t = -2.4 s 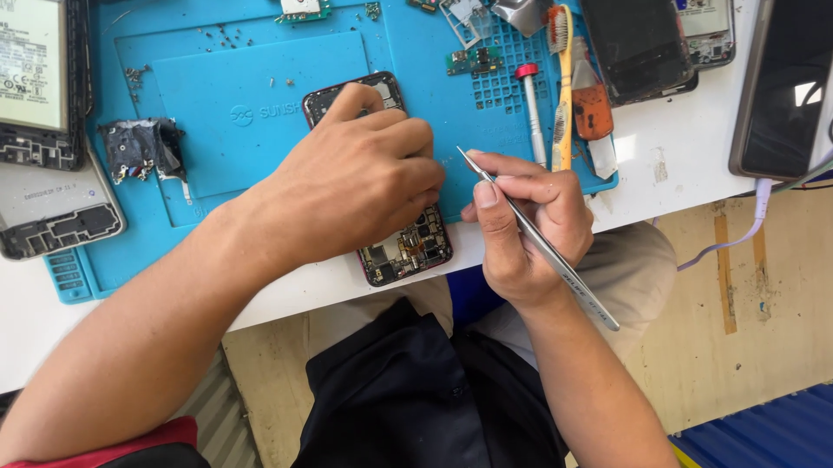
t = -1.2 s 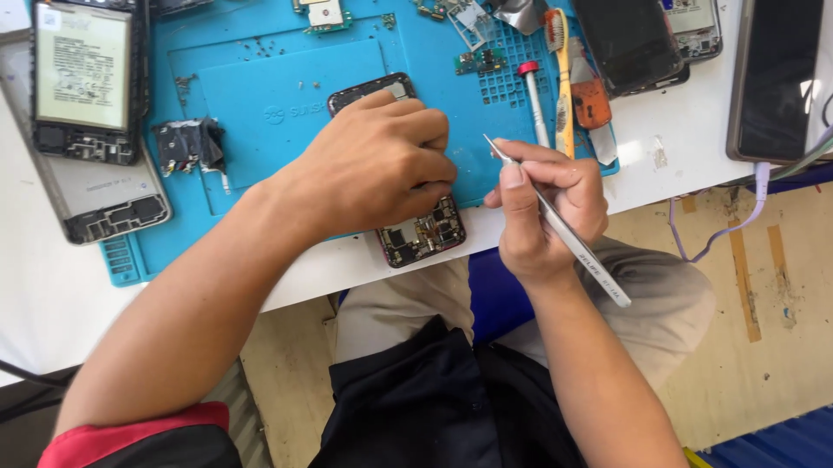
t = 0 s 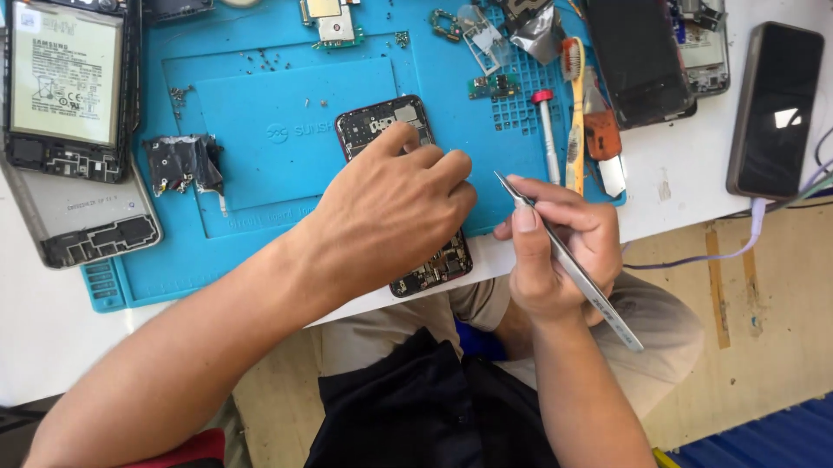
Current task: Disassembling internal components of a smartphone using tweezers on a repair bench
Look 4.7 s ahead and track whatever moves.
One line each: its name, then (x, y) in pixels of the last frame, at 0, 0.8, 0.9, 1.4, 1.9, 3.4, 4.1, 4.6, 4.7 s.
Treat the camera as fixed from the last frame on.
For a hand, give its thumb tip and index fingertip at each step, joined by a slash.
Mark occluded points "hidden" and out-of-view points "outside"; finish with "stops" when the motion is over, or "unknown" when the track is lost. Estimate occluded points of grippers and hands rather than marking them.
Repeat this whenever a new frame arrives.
silver metal tweezers: (568, 260) (567, 251) (567, 251) (570, 250) (549, 278) (514, 283) (527, 284) (541, 273) (544, 273)
left hand: (450, 196)/(432, 215) (451, 181)/(440, 212) (457, 184)/(442, 210) (459, 184)/(439, 221) (431, 144)/(413, 144) (426, 142)/(396, 158) (427, 143)/(397, 156) (448, 192)/(425, 199) (454, 194)/(423, 207)
right hand: (528, 213)/(546, 213) (515, 211)/(536, 209) (514, 212)/(535, 207) (518, 211)/(535, 204) (483, 226)/(497, 234) (463, 228)/(481, 237) (467, 229)/(484, 237) (489, 220)/(506, 224) (493, 219)/(513, 224)

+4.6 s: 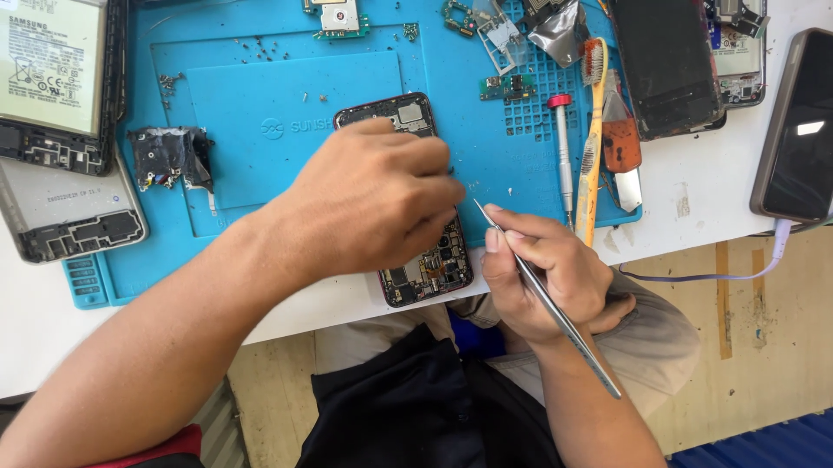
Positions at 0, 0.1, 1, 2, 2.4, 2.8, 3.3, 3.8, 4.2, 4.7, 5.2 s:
silver metal tweezers: (547, 298) (549, 299) (571, 298) (570, 291) (549, 265) (538, 259) (515, 254) (515, 245) (527, 236) (512, 246) (506, 240)
left hand: (450, 201)/(426, 208) (457, 204)/(423, 216) (467, 198)/(428, 215) (455, 189)/(454, 189) (407, 113)/(369, 111) (410, 116)/(367, 100) (410, 115)/(372, 101) (410, 113)/(368, 104) (411, 116)/(368, 99) (412, 116)/(365, 112) (416, 131)/(367, 113)
right hand: (493, 236)/(511, 241) (498, 236)/(519, 242) (517, 236)/(535, 241) (517, 231)/(537, 236) (503, 220)/(518, 209) (488, 217)/(499, 216) (468, 210)/(480, 209) (459, 185)/(470, 200) (461, 180)/(471, 190) (459, 185)/(470, 200) (460, 186)/(467, 194)

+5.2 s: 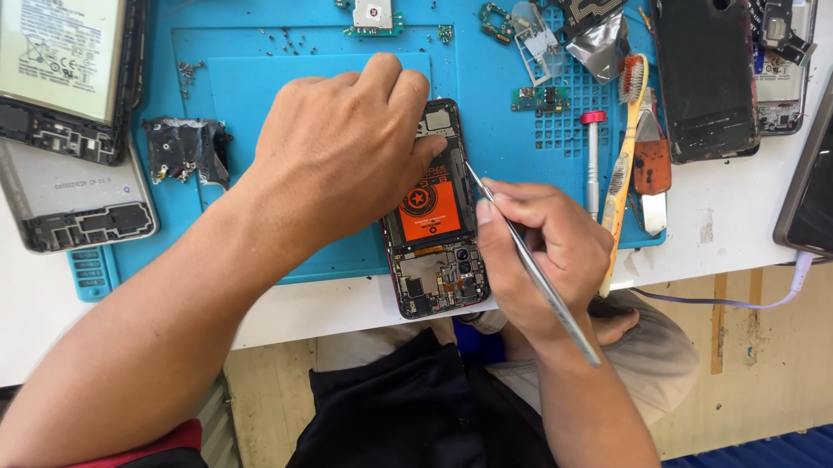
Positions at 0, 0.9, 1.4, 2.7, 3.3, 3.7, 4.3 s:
silver metal tweezers: (532, 263) (541, 279) (534, 278) (537, 275) (545, 277) (539, 276) (533, 264)
right hand: (487, 202)/(494, 211) (494, 217)/(501, 226) (488, 213)/(495, 221) (487, 213)/(496, 223) (493, 217)/(503, 222) (489, 215)/(498, 222) (486, 209)/(492, 209)

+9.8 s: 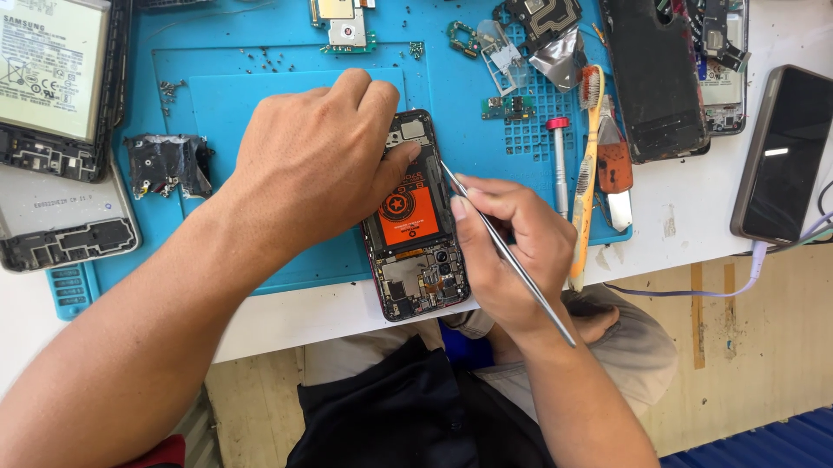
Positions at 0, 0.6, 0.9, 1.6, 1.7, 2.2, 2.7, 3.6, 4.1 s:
right hand: (461, 203)/(467, 199) (456, 203)/(461, 203) (453, 196)/(463, 189) (462, 209)/(469, 215) (457, 204)/(463, 207) (462, 203)/(470, 200) (455, 197)/(461, 202) (453, 196)/(459, 192) (450, 190)/(455, 185)

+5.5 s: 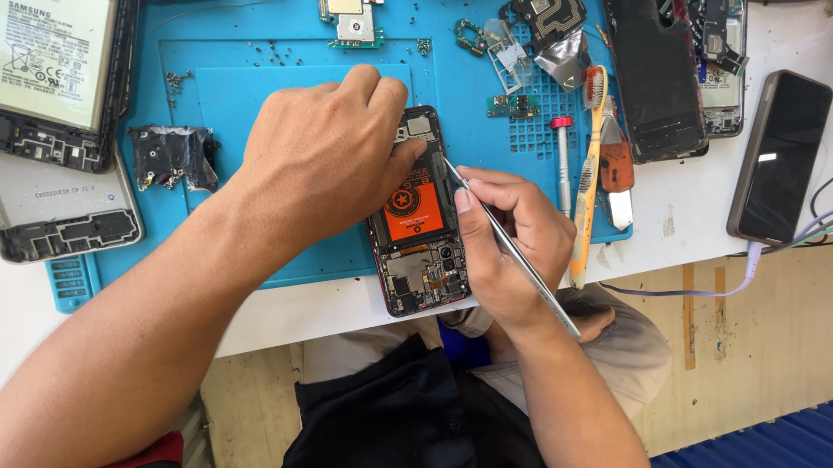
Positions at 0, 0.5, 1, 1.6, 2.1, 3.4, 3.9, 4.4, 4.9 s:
silver metal tweezers: (512, 247) (500, 236) (492, 233) (516, 226) (502, 224) (521, 215) (513, 236) (500, 219) (489, 217)
right hand: (463, 195)/(469, 189) (454, 184)/(461, 175) (448, 178)/(456, 173) (460, 172)/(470, 176) (453, 164)/(459, 165) (473, 164)/(482, 154) (464, 178)/(469, 176) (458, 164)/(458, 164) (447, 161)/(451, 156)

